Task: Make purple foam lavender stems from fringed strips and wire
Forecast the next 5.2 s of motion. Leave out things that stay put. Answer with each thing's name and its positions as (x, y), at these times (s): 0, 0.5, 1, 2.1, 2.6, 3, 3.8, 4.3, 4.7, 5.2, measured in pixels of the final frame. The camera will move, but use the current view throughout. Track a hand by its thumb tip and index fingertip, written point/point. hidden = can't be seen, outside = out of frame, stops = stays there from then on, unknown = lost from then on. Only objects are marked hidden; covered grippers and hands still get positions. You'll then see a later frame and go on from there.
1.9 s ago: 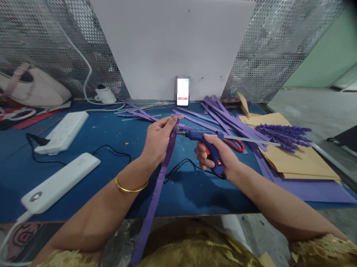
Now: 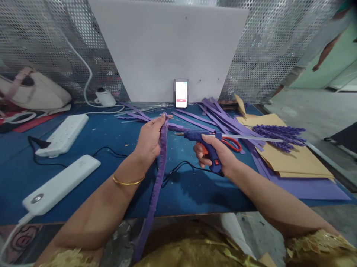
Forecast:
blue hot glue gun: (204, 139) (194, 148) (181, 154) (191, 156) stops
fringed purple foam strip: (158, 180) (158, 180) (160, 182) (166, 184) (166, 181) (167, 181) (170, 183) stops
left hand: (170, 111)/(171, 117) (168, 110)/(169, 117) (176, 114)/(175, 121) (190, 124)/(192, 126) (192, 128)/(195, 131) (190, 125)/(191, 132) (190, 132)/(189, 137) (189, 131)/(187, 139) (190, 134)/(190, 139) (190, 135)/(188, 141)
right hand: (202, 134)/(202, 152) (194, 158)/(193, 152) (191, 160)/(185, 150) (187, 128)/(191, 131) (190, 131)/(193, 134) (191, 128)/(194, 132) (194, 131)/(193, 136) (191, 133)/(189, 134) (190, 134)/(192, 135) (189, 135)/(191, 137)

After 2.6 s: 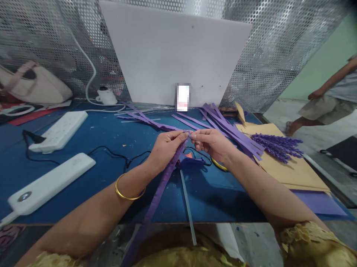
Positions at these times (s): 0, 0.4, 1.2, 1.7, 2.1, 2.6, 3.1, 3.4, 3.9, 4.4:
left hand: (192, 133)/(194, 136) (191, 130)/(190, 137) (190, 137)/(189, 141) (189, 136)/(186, 143) (190, 139)/(189, 144) (189, 139)/(188, 146) (192, 136)/(191, 143) (191, 137)/(191, 142) (193, 137)/(189, 144) (187, 138)/(185, 144)
right hand: (190, 136)/(193, 139) (191, 133)/(194, 137) (194, 136)/(192, 141) (191, 138)/(188, 139) (190, 139)/(191, 140) (188, 139)/(190, 142) (190, 137)/(193, 140) (192, 135)/(195, 138) (195, 138)/(195, 142) (190, 141)/(186, 143)

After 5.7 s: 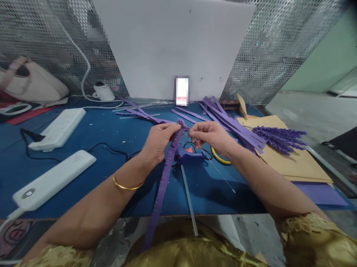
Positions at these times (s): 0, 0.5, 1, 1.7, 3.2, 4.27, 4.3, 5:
blue hot glue gun: (188, 156) (188, 156) (188, 156) (179, 153) (205, 145) stops
thin stem wire: (215, 165) hidden hidden (193, 134) hidden hidden hidden hidden
left hand: (184, 125)/(176, 135) (185, 127)/(183, 133) (189, 125)/(185, 132) (172, 116)/(169, 119) (183, 124)/(183, 126) stops
right hand: (188, 134)/(192, 138) (192, 139)/(191, 142) (196, 139)/(192, 141) (198, 162)/(191, 159) (197, 152)/(206, 156) stops

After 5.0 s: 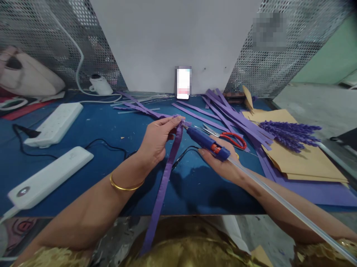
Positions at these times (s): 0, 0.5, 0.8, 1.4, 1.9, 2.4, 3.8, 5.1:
blue hot glue gun: (207, 142) (206, 144) (206, 144) (205, 146) (204, 147) (203, 148) (206, 138) (194, 140)
fringed purple foam strip: (165, 181) (164, 181) (165, 180) (164, 180) (165, 180) (165, 180) (162, 173) (158, 183)
left hand: (186, 117)/(185, 118) (185, 117)/(184, 118) (184, 115)/(183, 118) (182, 115)/(182, 117) (183, 114)/(181, 117) (182, 113)/(181, 116) (172, 105)/(171, 110) (168, 112)/(169, 116)
right hand: (198, 150)/(210, 154) (197, 152)/(211, 155) (197, 152)/(210, 156) (197, 153)/(210, 156) (197, 154)/(210, 157) (197, 154)/(210, 158) (195, 144)/(204, 148) (201, 140)/(203, 137)

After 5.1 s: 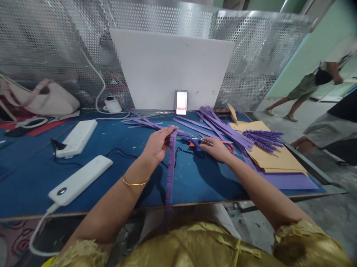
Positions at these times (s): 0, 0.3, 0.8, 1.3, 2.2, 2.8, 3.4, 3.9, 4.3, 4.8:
fringed purple foam strip: (171, 176) (178, 168) (178, 164) (175, 166) (173, 168) (176, 166) (167, 154) (162, 165) stops
thin stem wire: (200, 139) (232, 161) (214, 165) (196, 173) (189, 171) (189, 172) (193, 168) (185, 164) (188, 168) (188, 167)
left hand: (177, 126)/(176, 128) (193, 124)/(192, 126) (193, 132)/(191, 137) (194, 135)/(192, 140) (193, 137)/(191, 141) (190, 138)/(191, 142) (185, 124)/(187, 137) (190, 138)/(190, 143) (190, 142)/(189, 146) (189, 142)/(188, 145)
right hand: (199, 145)/(200, 143) (195, 122)/(190, 121) (188, 133)/(184, 132) (189, 135)/(189, 135) (191, 137)/(189, 136) (192, 134)/(192, 133) (207, 124)/(206, 123) (191, 136)/(193, 134) (189, 139)/(192, 138) (187, 141)/(193, 140)

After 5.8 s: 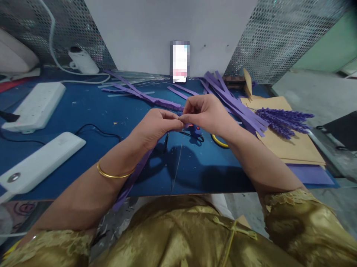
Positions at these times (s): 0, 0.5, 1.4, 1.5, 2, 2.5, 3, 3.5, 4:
left hand: (186, 126)/(185, 126) (186, 122)/(183, 125) (182, 121)/(182, 126) (182, 122)/(183, 127) (184, 128)/(184, 132) (186, 126)/(187, 129) (186, 128)/(186, 129) (186, 128)/(185, 129) (185, 125)/(183, 129)
right hand: (179, 119)/(187, 120) (183, 122)/(180, 115) (186, 119)/(186, 115) (186, 119)/(185, 116) (182, 128)/(185, 125) (181, 125)/(187, 121) (180, 123)/(186, 120) (177, 122)/(184, 119) (183, 123)/(180, 117)

